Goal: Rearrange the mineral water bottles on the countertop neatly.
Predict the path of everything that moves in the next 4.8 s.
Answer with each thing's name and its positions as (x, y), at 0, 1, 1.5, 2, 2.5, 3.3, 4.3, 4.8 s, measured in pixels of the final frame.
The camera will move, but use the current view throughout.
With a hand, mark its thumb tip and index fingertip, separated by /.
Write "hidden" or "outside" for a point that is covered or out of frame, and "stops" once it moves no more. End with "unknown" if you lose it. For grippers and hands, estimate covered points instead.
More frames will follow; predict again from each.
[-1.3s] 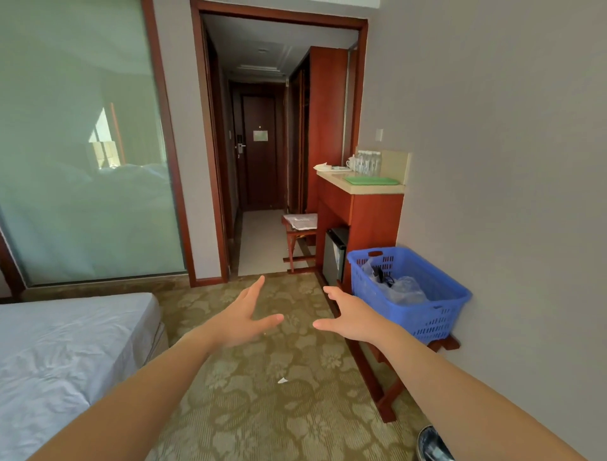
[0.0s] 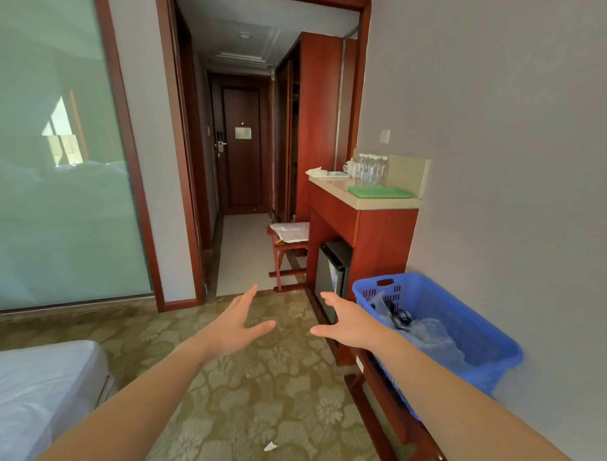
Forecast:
left hand: (276, 320)/(257, 281) (247, 254)/(241, 232) (249, 243)/(245, 226) (280, 219)/(275, 205) (300, 208)/(297, 197) (302, 196)/(302, 185) (333, 178)/(334, 170) (350, 171)/(352, 161)
right hand: (309, 327)/(321, 289) (268, 261)/(282, 241) (266, 248)/(279, 233) (291, 225)/(302, 212) (312, 218)/(321, 207) (308, 204)/(320, 196) (345, 179)/(353, 172) (364, 172)/(371, 166)

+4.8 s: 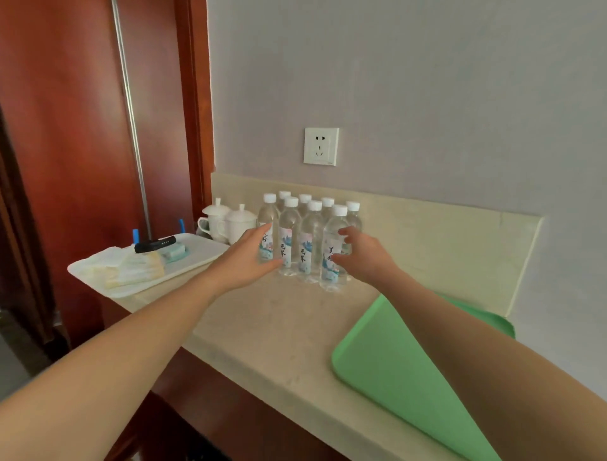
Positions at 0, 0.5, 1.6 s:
left hand: (282, 258)/(269, 219) (312, 230)/(322, 190) (269, 209)/(275, 196)
right hand: (332, 255)/(340, 230) (325, 239)/(348, 221) (305, 213)/(316, 194)

